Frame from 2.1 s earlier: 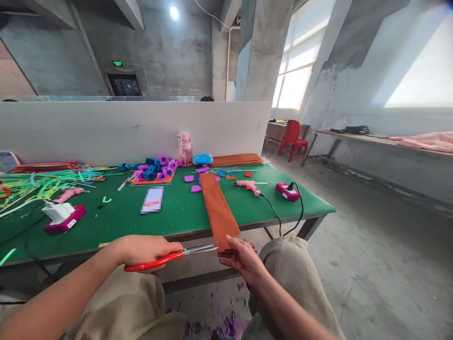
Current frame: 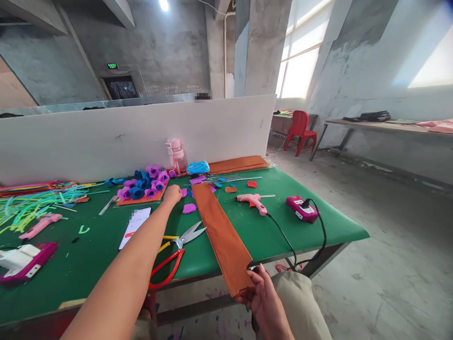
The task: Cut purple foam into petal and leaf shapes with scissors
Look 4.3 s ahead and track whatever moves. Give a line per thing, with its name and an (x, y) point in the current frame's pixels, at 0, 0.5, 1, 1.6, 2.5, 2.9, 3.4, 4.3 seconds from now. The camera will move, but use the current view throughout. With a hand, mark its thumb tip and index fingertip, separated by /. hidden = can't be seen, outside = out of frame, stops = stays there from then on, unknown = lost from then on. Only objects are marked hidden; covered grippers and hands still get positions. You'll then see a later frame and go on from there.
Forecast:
long brown sheet strip: (223, 238) (225, 243) (228, 240) (226, 250) (229, 247) (228, 238) stops
purple foam petal: (183, 193) (183, 193) (183, 193) (183, 193) (183, 191) (240, 274) (237, 275) (239, 294)
left hand: (184, 192)/(182, 189) (197, 186)/(193, 184) (208, 172)/(205, 169) (179, 185)/(177, 182) (183, 189)/(182, 189) (233, 277)/(238, 283) (232, 275)/(234, 281) (224, 270)/(224, 276)
right hand: (258, 264)/(244, 271) (243, 276)/(240, 282) (245, 289)/(239, 283) (237, 287)/(233, 283) (247, 279)/(243, 279) (255, 277)/(248, 284) (255, 280)/(239, 282) (242, 290)/(234, 294)

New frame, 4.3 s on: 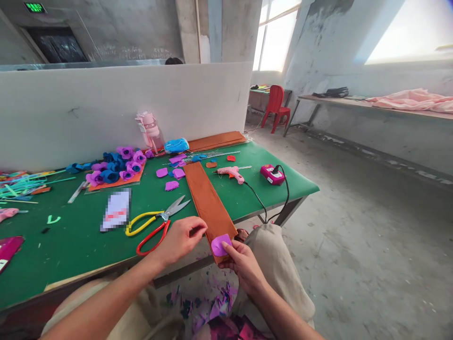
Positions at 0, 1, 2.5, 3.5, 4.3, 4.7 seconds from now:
purple foam petal: (221, 246) (223, 246) (220, 248) (221, 251) (220, 235) (221, 249)
left hand: (207, 230)/(208, 234) (216, 257)/(216, 255) (218, 240)/(213, 245) (220, 240)/(230, 241) (217, 233)/(218, 228) (215, 244)/(216, 246)
right hand: (222, 241)/(217, 247) (219, 247)/(218, 246) (220, 246)/(217, 246) (233, 236)/(220, 243) stops

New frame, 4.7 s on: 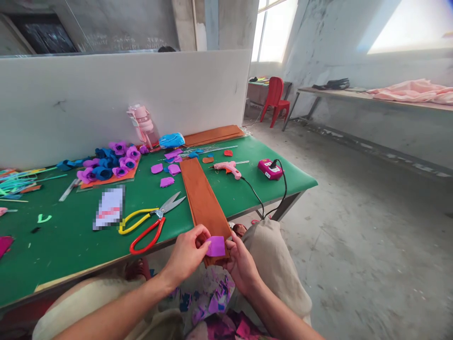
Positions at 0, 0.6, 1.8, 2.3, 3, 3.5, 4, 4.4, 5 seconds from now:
left hand: (210, 241)/(211, 243) (211, 244)/(209, 240) (204, 238)/(202, 242) outside/(185, 326) (202, 236)/(202, 243) (203, 233)/(202, 235) (208, 239)/(206, 244) (212, 233)/(217, 238) (213, 236)/(217, 240)
right hand: (230, 231)/(213, 239) (227, 234)/(213, 244) (216, 245)/(212, 251) (214, 244)/(212, 251) (214, 243)/(211, 246) (225, 231)/(210, 242) (221, 235)/(211, 240) (225, 232)/(211, 245) (220, 236)/(211, 243)

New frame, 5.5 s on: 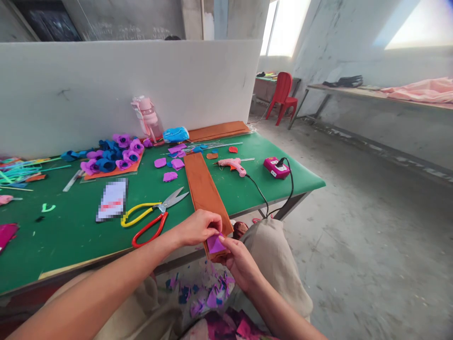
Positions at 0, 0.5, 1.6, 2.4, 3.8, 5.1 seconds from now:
red and yellow handled scissors: (159, 212) (159, 212) (159, 212) (159, 212) (165, 273) (194, 258)
long brown sheet strip: (207, 197) (207, 198) (209, 204) (210, 201) (213, 204) (214, 204)
purple foam petal: (216, 244) (216, 245) (218, 246) (222, 244) (230, 247) (230, 249)
left hand: (218, 233)/(221, 236) (218, 234)/(222, 238) (216, 241)/(215, 241) (223, 238)/(223, 235) (155, 278)/(171, 264) (194, 268)/(196, 269)
right hand: (220, 237)/(216, 246) (218, 238)/(212, 244) (217, 244)/(214, 252) (222, 238)/(221, 238) (229, 241)/(230, 245) (230, 241)/(229, 245)

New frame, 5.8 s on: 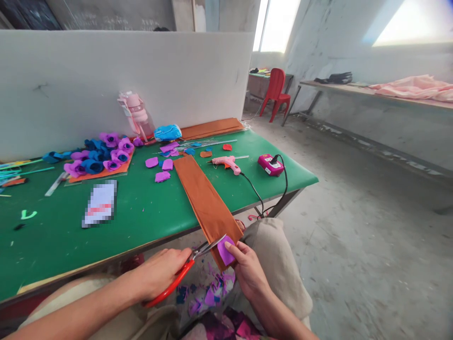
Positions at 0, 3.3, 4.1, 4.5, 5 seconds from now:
red and yellow handled scissors: (188, 262) (205, 248) (205, 249) (206, 248) (190, 253)
long brown sheet strip: (207, 205) (211, 201) (211, 204) (211, 201) (197, 192)
purple foam petal: (226, 250) (242, 256) (247, 259) (247, 257) (242, 291)
brown rectangular cut piece: hidden (242, 266) (246, 268) (248, 267) (244, 304)
left hand: (182, 267)/(184, 273) (203, 246)/(204, 251) (202, 248)/(199, 255) (207, 254)/(199, 259) (182, 258)/(181, 262)
right hand: (226, 243)/(226, 247) (238, 250)/(235, 244) (242, 256)/(235, 246) (241, 254)/(239, 250) (237, 289)/(236, 284)

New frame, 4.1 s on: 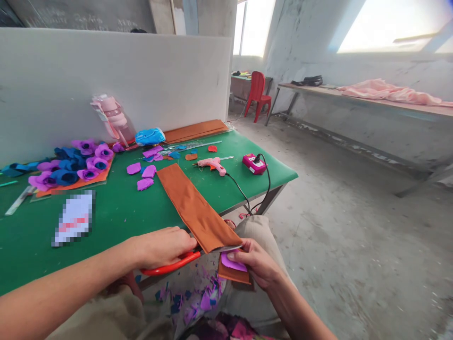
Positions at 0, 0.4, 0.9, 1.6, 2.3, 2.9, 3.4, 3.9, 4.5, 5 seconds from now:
red and yellow handled scissors: (191, 256) (191, 255) (175, 262) (140, 213) (103, 224) (96, 213) (118, 206) (136, 212) (142, 211) (144, 210)
long brown sheet strip: (195, 209) (195, 206) (178, 199) stops
purple foam petal: (234, 261) (234, 258) (229, 294) (156, 178) (130, 229) (123, 198) (145, 192) (161, 180) (156, 182) (154, 185)
brown rectangular cut piece: (234, 270) (235, 269) (232, 307) (154, 185) (131, 235) (128, 203) (148, 194) (163, 184) (158, 187) (157, 190)
left hand: (188, 255)/(186, 263) (194, 260)/(185, 267) (167, 268)/(166, 273) (139, 218)/(148, 214) (122, 227)/(122, 211) (114, 204)/(107, 193) (129, 198)/(127, 190) (129, 222)/(138, 203) (131, 224)/(142, 205) (134, 222)/(142, 204)
right hand: (228, 258)/(221, 249) (228, 256)/(226, 252) (224, 293)/(224, 287) (150, 172)/(157, 172) (121, 227)/(128, 229) (139, 189)/(125, 193) (137, 190)/(144, 186) (152, 179)/(160, 177) (147, 184)/(154, 179) (145, 186)/(152, 180)

